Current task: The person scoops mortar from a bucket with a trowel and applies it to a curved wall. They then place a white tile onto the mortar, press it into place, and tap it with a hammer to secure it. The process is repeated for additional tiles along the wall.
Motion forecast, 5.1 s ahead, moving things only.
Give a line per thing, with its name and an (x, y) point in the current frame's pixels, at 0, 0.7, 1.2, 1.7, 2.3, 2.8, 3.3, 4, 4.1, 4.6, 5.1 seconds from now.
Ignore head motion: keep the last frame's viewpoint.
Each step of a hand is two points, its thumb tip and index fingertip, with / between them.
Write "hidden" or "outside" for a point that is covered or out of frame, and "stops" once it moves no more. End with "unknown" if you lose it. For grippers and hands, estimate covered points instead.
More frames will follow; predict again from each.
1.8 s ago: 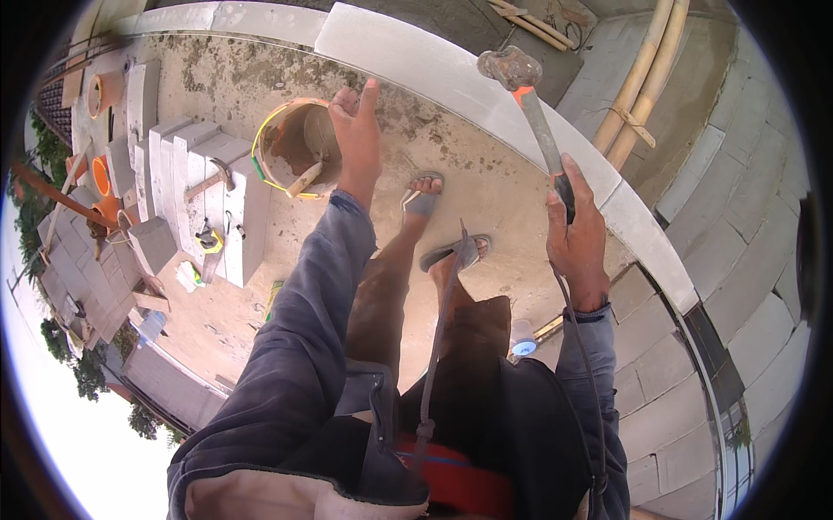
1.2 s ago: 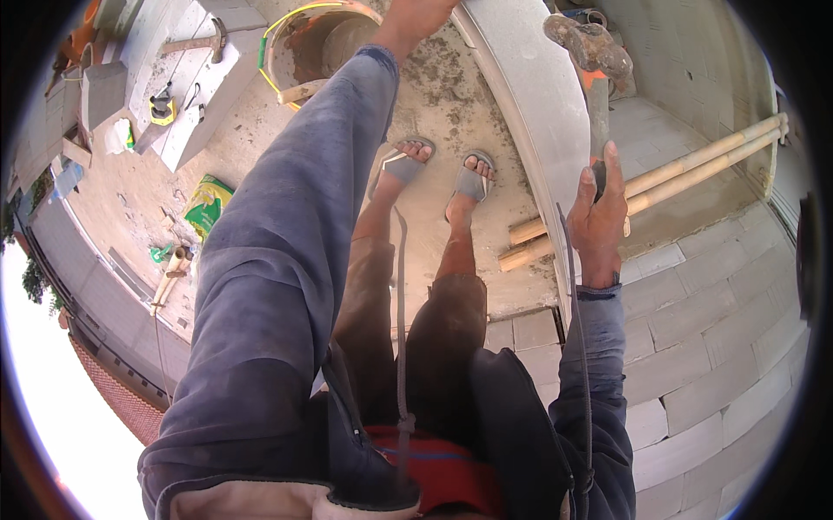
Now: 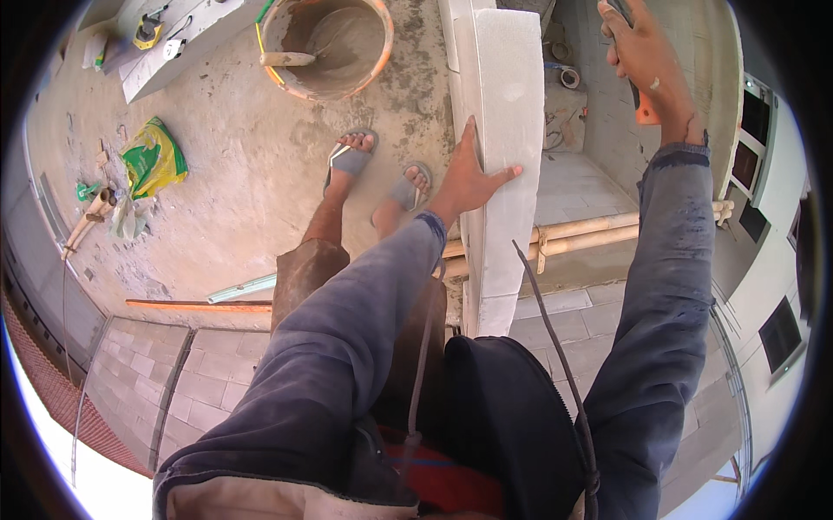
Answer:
hammer with orange and black handle: (622, 18) outside (649, 103) (492, 295) (486, 283) (485, 293) (485, 300) (468, 320) (475, 331) (463, 315) (458, 315)
left hand: (522, 170)/(472, 122) (522, 173)/(472, 121) (516, 169)/(466, 120) (507, 157)/(475, 114) (515, 148)/(496, 120) (504, 230)/(469, 168) (501, 227)/(458, 166) (481, 244)/(462, 208) (484, 274)/(483, 258) (513, 282)/(516, 274) (511, 283)/(513, 274)
right hand: (602, 12)/(603, 1) outside (630, 113)/(643, 91) (476, 322)/(473, 323) (464, 304)/(464, 304) (463, 314)/(463, 313) (464, 320)/(463, 318) (449, 340)/(446, 335) (452, 351)/(447, 345) (440, 332)/(440, 330) (435, 333)/(437, 332)

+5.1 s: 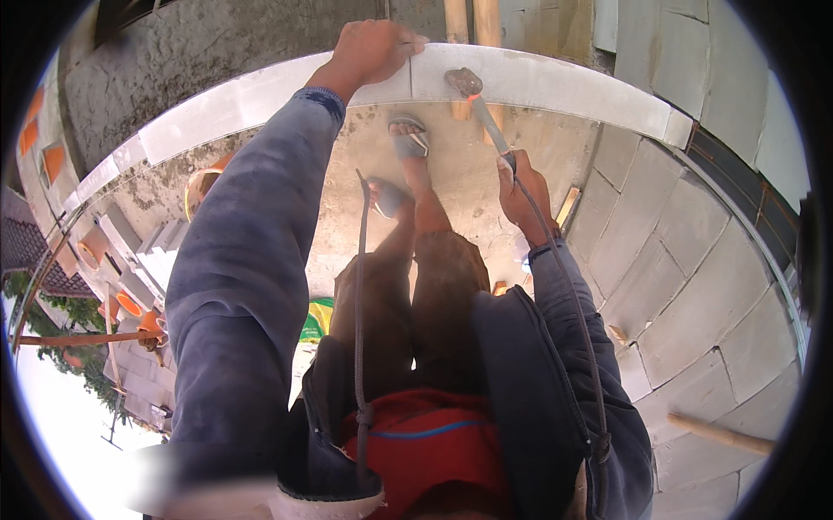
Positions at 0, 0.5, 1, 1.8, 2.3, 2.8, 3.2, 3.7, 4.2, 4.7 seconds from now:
hammer with orange and black handle: (489, 123) (443, 119) (465, 100) (415, 18) outside (182, 53) (207, 62) (200, 72) (171, 81) (144, 122)
left hand: (422, 47)/(421, 41) (393, 49)/(407, 43) (379, 54)/(382, 35) (338, 84)/(326, 65) (346, 77)/(330, 56) (178, 146)/(178, 163) (180, 131)/(181, 142) (163, 134)/(172, 142) (185, 124)/(187, 138) (177, 119)/(174, 135)
right hand: (501, 166)/(509, 161) (473, 157)/(481, 147) (489, 141)/(494, 136) (437, 19)/(435, 15) outside (193, 51)/(197, 38) (207, 65)/(220, 53) (200, 68)/(212, 55) (172, 73)/(174, 64) (132, 112)/(135, 113)

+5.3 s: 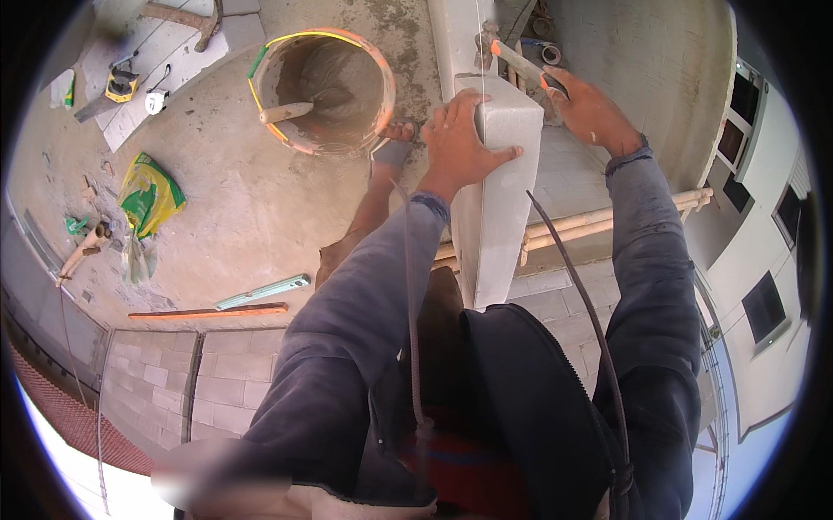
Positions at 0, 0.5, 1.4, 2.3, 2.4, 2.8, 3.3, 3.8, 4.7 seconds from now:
hammer with orange and black handle: (521, 65) (559, 223) (532, 173) (576, 247) (531, 252) (516, 273) (504, 289) (538, 214) (547, 223)
left hand: (517, 154)/(483, 98) (506, 127)/(481, 88) (512, 122)/(490, 86) (508, 120)/(498, 90) (507, 118)/(496, 87) (513, 121)/(508, 98) (491, 210)/(448, 159) (501, 234)/(475, 189) (502, 238)/(463, 189)
right hand: (555, 93)/(551, 75) (551, 254)/(547, 243) (535, 180)/(521, 191) (545, 257)/(553, 248) (526, 262)/(535, 252) (509, 290)/(520, 281) (498, 307)/(503, 298) (528, 244)/(539, 231) (535, 251)/(540, 239)

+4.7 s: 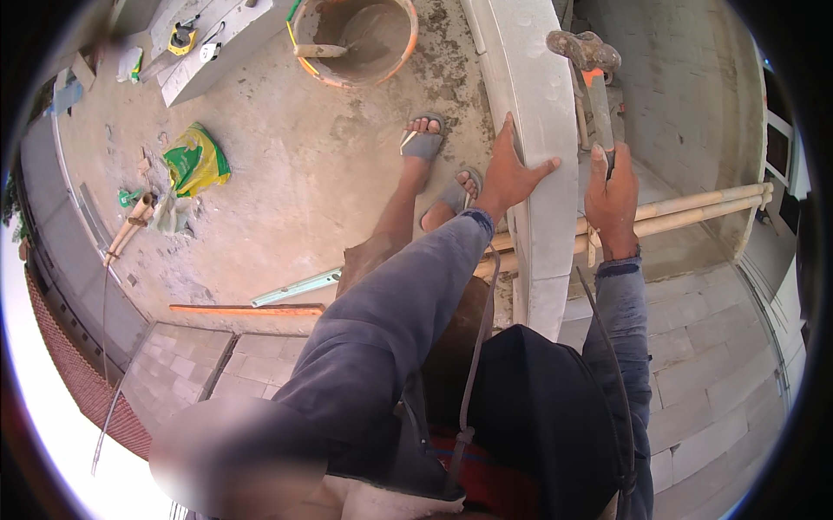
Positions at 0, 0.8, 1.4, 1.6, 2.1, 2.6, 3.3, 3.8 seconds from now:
hammer with orange and black handle: (600, 110) (553, 278) (537, 291) (535, 286) (488, 279) (436, 212) (256, 108) (192, 81)
left hand: (556, 167)/(504, 116) (550, 162)/(512, 103) (541, 215)/(509, 151) (539, 212)/(511, 150) (432, 194)/(419, 172) (256, 221)/(241, 234) (224, 116)/(237, 130) (194, 91)/(187, 96)
right hand: (594, 148)/(599, 142) (547, 298)/(555, 296) (524, 309)/(533, 309) (521, 309)/(528, 310) (482, 307)/(491, 302) (428, 236)/(435, 229) (231, 170)/(251, 168) (329, 52)/(339, 75)

